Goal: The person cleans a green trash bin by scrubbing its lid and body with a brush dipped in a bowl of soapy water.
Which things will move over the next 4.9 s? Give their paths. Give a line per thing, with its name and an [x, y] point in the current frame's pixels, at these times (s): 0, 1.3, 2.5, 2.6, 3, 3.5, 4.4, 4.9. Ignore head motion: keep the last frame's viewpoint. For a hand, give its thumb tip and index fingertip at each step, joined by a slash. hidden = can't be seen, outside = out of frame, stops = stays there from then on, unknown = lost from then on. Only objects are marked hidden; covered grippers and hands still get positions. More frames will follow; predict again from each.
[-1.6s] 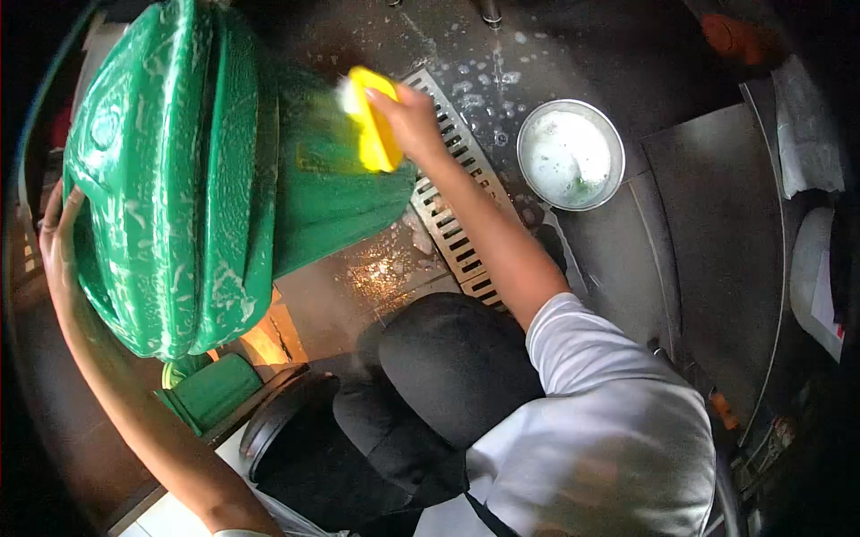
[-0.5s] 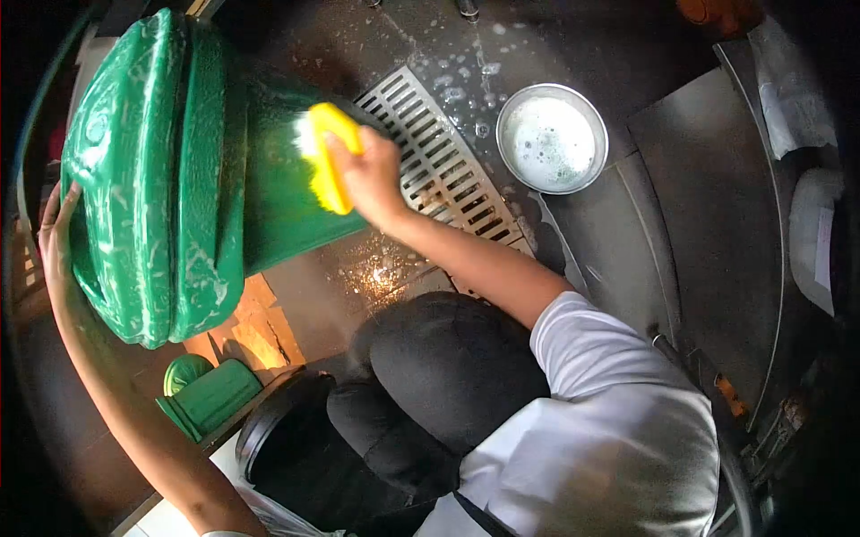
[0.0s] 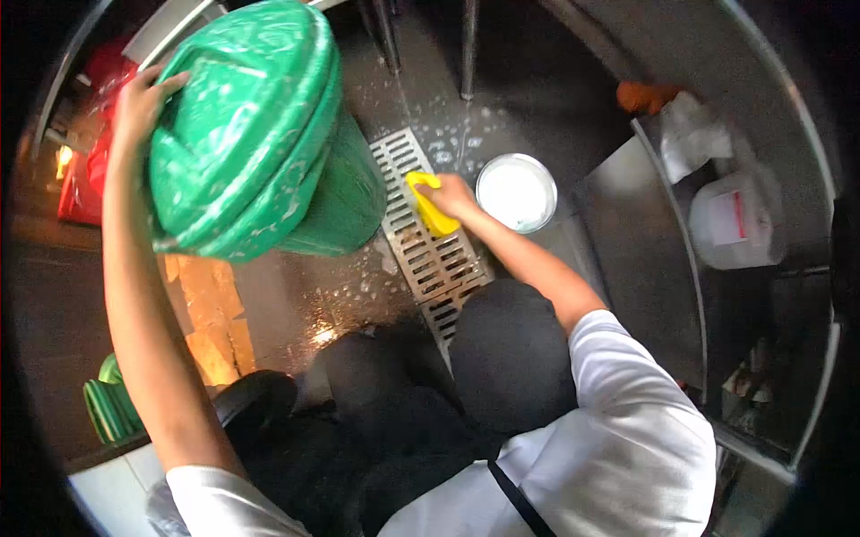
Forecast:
yellow scrub brush: [430, 203] [511, 175] [362, 155] [353, 155] [356, 153] [376, 173] [382, 170] [358, 91]
left hand: [184, 75]/[175, 71] [187, 68]/[181, 75] [179, 69]/[177, 73] [179, 72]/[178, 77] [176, 72]/[171, 73] [193, 64]/[195, 61] stops
right hand: [415, 186]/[423, 190] [507, 184]/[519, 181] [364, 150]/[369, 156] [353, 154]/[362, 158] [357, 156]/[365, 163] [378, 165]/[383, 176] [389, 152]/[382, 163] [374, 62]/[361, 71]

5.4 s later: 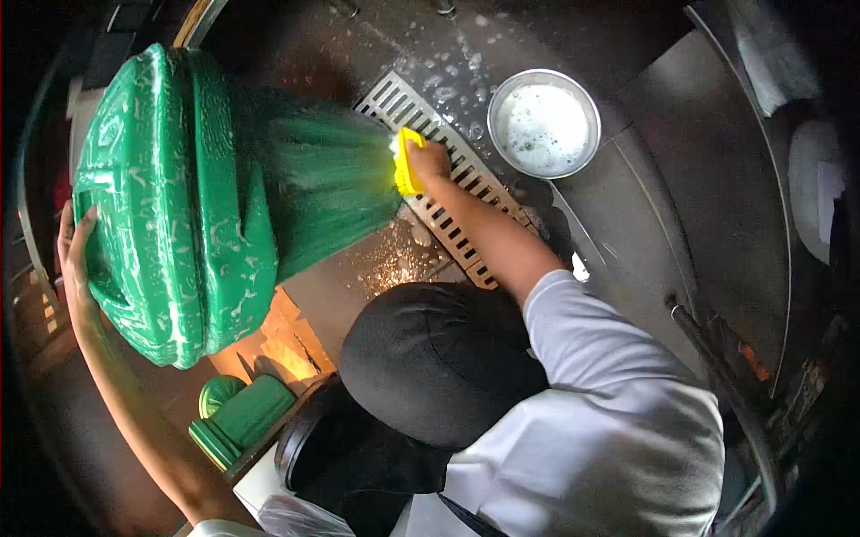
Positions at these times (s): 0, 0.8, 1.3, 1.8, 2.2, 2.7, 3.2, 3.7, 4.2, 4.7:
yellow scrub brush: [407, 161] [410, 165] [385, 169] [392, 161] [518, 119] [348, 128] [344, 140] [408, 149] [408, 162] [367, 169]
left hand: [87, 210]/[92, 196] [84, 212]/[88, 200] [85, 218]/[87, 208] [87, 214]/[95, 207] [95, 191]/[104, 193] [75, 221]/[95, 208] [73, 224]/[94, 211] [70, 226]/[89, 211] [74, 228]/[92, 211] [77, 226]/[96, 218]
right hand: [406, 141]/[413, 151] [404, 147]/[416, 158] [385, 151]/[393, 162] [382, 149]/[394, 146] [529, 129]/[532, 122] [340, 97]/[349, 99] [332, 116]/[341, 121] [399, 127]/[414, 134] [402, 138]/[406, 147] [359, 144]/[372, 156]

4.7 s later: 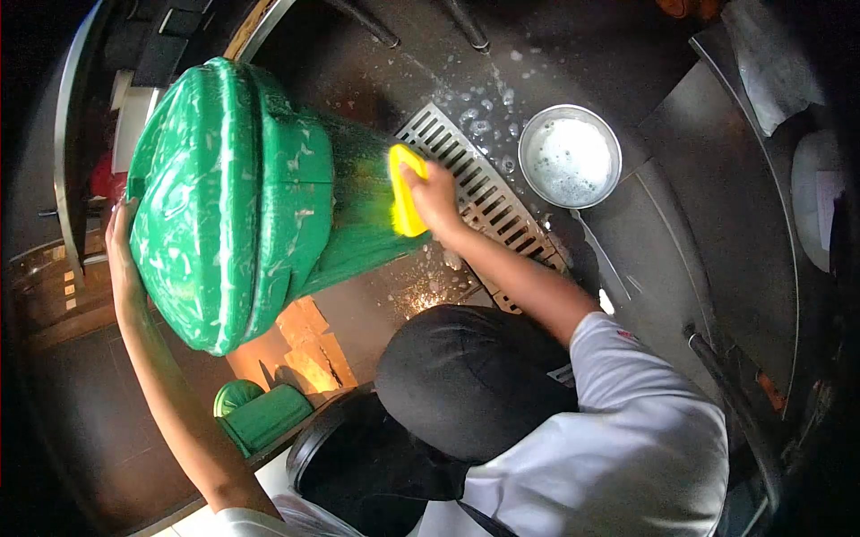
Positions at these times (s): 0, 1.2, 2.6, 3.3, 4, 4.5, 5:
large green lidded trash bin: [266, 201] [240, 210] [267, 194] [269, 199] [270, 202] [260, 201] [262, 205]
yellow scrub brush: [406, 191] [313, 302] [562, 140] [439, 179] [427, 202] [359, 185] [386, 189]
left hand: [126, 205]/[146, 203] [132, 205]/[147, 202] [133, 180]/[150, 192] [121, 199]/[148, 185] [120, 202]/[150, 192] [122, 198]/[154, 188] [123, 196]/[161, 189]
right hand: [399, 167]/[410, 180] [335, 305]/[337, 308] [560, 146]/[568, 141] [430, 154]/[431, 159] [423, 184]/[434, 197] [360, 157]/[357, 170] [384, 162]/[387, 176]

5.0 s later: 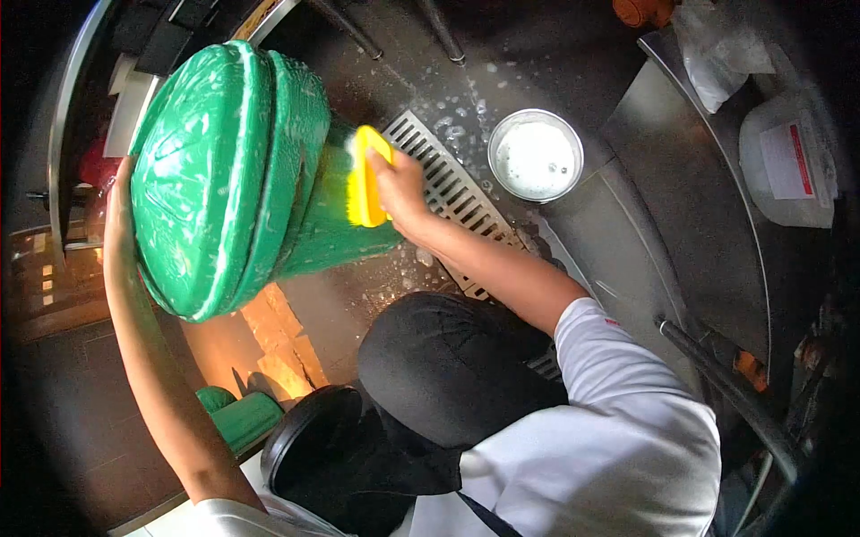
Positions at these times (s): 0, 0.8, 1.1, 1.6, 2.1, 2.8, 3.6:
large green lidded trash bin: [255, 181] [245, 182] [254, 173] [257, 172] [256, 178] [257, 178] [225, 168]
yellow scrub brush: [368, 176] [331, 160] [344, 146] [329, 136] [329, 86] [415, 186] [505, 141]
left hand: [130, 154]/[163, 157] [135, 150]/[141, 147] [134, 133]/[152, 136] [128, 139]/[151, 145] [132, 143]/[158, 154] [124, 143]/[145, 145] [141, 152]/[149, 151]
right hand: [368, 150]/[369, 165] [335, 125]/[337, 135] [339, 120]/[341, 133] [330, 104]/[327, 118] [321, 56]/[326, 74] [413, 168]/[421, 180] [502, 150]/[519, 144]

